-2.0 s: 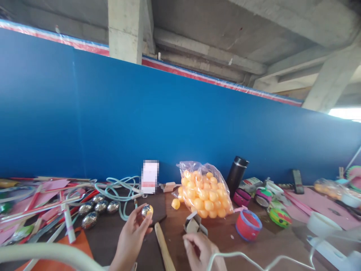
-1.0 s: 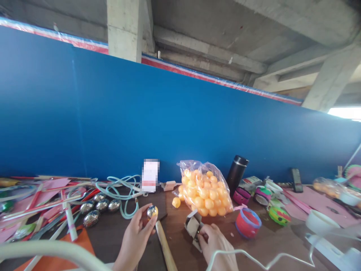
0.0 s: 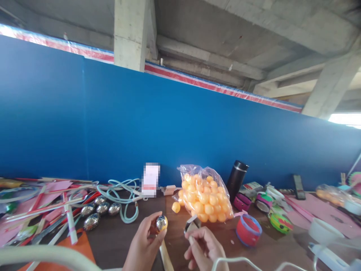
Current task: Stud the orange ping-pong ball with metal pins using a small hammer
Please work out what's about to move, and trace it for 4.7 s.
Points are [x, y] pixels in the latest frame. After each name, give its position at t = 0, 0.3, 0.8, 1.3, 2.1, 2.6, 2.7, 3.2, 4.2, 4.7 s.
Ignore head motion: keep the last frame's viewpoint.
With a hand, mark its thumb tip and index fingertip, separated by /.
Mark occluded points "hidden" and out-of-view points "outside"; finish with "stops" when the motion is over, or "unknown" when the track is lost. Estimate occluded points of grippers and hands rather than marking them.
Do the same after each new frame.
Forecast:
orange ping-pong ball studded with metal pins: [162, 224] [171, 237] [172, 237] [172, 239] [173, 242] stops
left hand: [165, 228]/[161, 214] [176, 244]/[173, 227] [176, 245]/[174, 228] [176, 248]/[174, 229] [174, 252]/[175, 231] [175, 253]/[176, 231] [175, 253]/[176, 231] [175, 255]/[177, 232] [176, 253]/[176, 232] [173, 254]/[177, 232]
right hand: [190, 235]/[190, 239] [185, 238]/[184, 247] [186, 239]/[185, 246] [184, 238]/[182, 252] [180, 244]/[180, 253] [182, 244]/[182, 253] [182, 244]/[183, 253] [183, 246]/[184, 254] [182, 246]/[181, 248] [182, 246]/[182, 249]

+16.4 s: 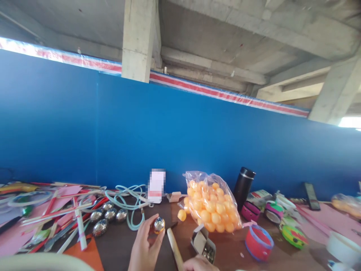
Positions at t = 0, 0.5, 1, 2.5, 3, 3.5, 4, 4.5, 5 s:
orange ping-pong ball studded with metal pins: [160, 225] [159, 225] [160, 226] [175, 243] [175, 243] [175, 245] [176, 249] stops
left hand: [163, 229]/[158, 217] [162, 230]/[158, 217] [163, 232]/[158, 218] [179, 249]/[175, 234] [178, 249]/[175, 230] [179, 255]/[176, 232] [176, 258]/[178, 235] [175, 261]/[179, 237] [174, 260]/[179, 237]

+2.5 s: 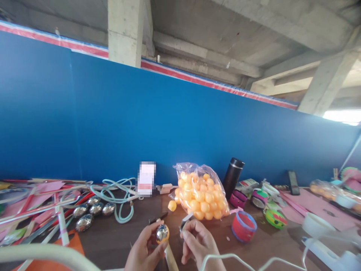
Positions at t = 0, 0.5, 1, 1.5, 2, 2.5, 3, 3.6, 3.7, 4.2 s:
left hand: [166, 239]/[164, 224] [165, 238]/[164, 220] [167, 244]/[165, 222] [164, 247]/[167, 225] stops
right hand: [183, 229]/[185, 235] [178, 233]/[179, 238] [169, 241]/[169, 242] [171, 239]/[171, 241] [172, 240]/[173, 243] stops

